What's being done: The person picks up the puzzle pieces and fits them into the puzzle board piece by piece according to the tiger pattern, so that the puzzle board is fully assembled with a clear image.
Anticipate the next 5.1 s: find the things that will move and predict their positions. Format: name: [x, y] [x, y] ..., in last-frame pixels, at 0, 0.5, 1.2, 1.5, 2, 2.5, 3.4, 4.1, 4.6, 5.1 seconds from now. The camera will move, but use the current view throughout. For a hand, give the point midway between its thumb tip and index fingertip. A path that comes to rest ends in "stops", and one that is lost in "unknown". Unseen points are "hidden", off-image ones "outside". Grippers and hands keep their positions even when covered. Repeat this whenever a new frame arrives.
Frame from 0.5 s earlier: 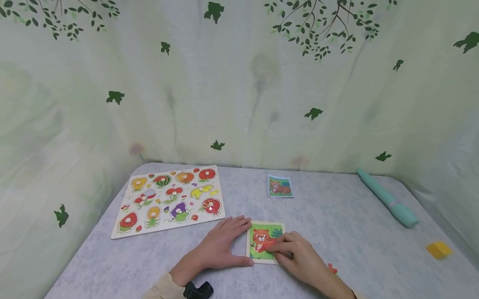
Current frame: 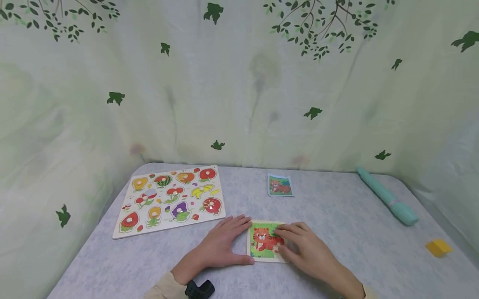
orange and green tiger puzzle piece: [332, 270] [332, 270] [332, 270] [332, 270] [332, 272] [332, 272] [326, 265] [309, 255] [299, 251] [288, 254]
right hand: [268, 242] [271, 241] [303, 249] [314, 264] [323, 272] [324, 272] [317, 267] [300, 257] [290, 253] [279, 255]

